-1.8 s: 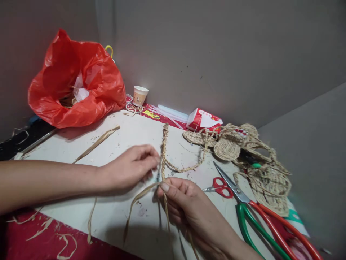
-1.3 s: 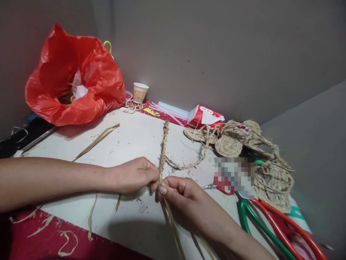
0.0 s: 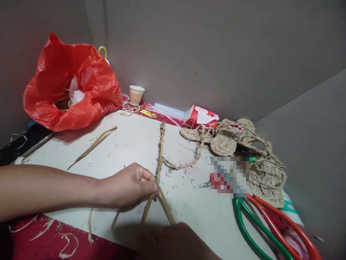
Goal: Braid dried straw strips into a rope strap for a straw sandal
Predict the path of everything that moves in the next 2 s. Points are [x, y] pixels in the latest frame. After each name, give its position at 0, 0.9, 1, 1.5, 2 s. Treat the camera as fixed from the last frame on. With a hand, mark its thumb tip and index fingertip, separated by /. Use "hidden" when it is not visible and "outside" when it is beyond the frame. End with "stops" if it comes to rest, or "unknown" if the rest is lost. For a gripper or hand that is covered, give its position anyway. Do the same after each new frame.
left hand: [162, 190]/[159, 199] [162, 191]/[154, 196] [157, 190]/[148, 199] [139, 213]/[147, 211] [134, 193]/[117, 203]
right hand: [142, 238]/[148, 248] [156, 179]/[172, 199] [155, 179]/[167, 200] [151, 185]/[152, 198] [153, 182]/[153, 196]

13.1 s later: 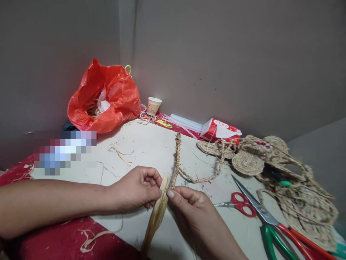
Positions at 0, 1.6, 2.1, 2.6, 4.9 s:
wide dried straw strip: [156, 214] [114, 160] [93, 152] [115, 155] [115, 155]
left hand: [161, 196]/[161, 191] [109, 128]/[106, 127] [86, 126]/[85, 125] [94, 140]/[94, 131] [172, 183]/[168, 180]
right hand: [169, 192]/[161, 202] [167, 190]/[179, 205] [166, 191]/[177, 206] [164, 193]/[174, 209] [168, 185]/[165, 196]

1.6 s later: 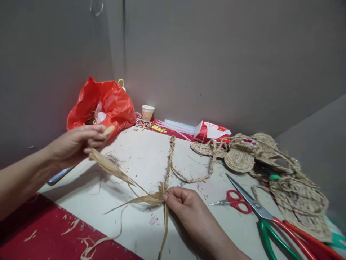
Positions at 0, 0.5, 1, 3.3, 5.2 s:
wide dried straw strip: [108, 165] [90, 160] [112, 162] stops
left hand: [104, 138]/[102, 137] [84, 137]/[84, 136] [93, 149]/[92, 141] [164, 184]/[163, 182] [60, 158]/[75, 156]
right hand: [162, 193]/[174, 207] [161, 194]/[172, 207] [158, 196]/[169, 210] [162, 187]/[162, 199] [162, 188]/[168, 203]

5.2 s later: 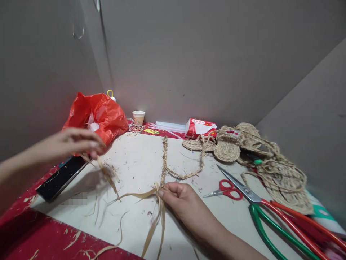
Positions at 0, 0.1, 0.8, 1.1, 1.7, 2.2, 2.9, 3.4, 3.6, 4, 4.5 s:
left hand: [58, 174]/[72, 170] [117, 147]/[123, 144] [157, 184]/[155, 184] [155, 187]/[151, 186] [163, 190]/[160, 187] [168, 189]/[158, 183] [167, 188]/[160, 187] [166, 186]/[161, 187] [165, 185]/[160, 189] [163, 184]/[157, 188] [165, 186]/[161, 194]
right hand: [157, 189]/[164, 202] [157, 189]/[164, 202] [158, 187]/[164, 202] [159, 186]/[162, 200] [158, 189]/[166, 201] [157, 191]/[166, 202] [160, 190]/[163, 201] [160, 190]/[158, 202] [160, 187]/[157, 203] [161, 190]/[167, 204] [164, 201]/[167, 214]

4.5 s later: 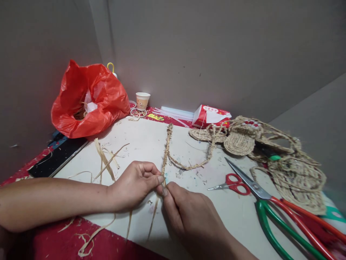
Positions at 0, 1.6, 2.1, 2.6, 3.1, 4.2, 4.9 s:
braided straw rope: [167, 152] [168, 156] [168, 157] [166, 156] [165, 155] [162, 158] [157, 152]
left hand: [169, 177]/[163, 185] [169, 178]/[167, 179] [163, 179]/[167, 190] [157, 197]/[154, 202] [152, 202]/[155, 204] [165, 188]/[162, 198] [160, 197]/[157, 204]
right hand: [166, 192]/[167, 205] [163, 175]/[165, 194] [163, 178]/[164, 197] [161, 181]/[172, 203] [160, 183]/[162, 199] [159, 194]/[166, 212] [103, 154]/[105, 158]

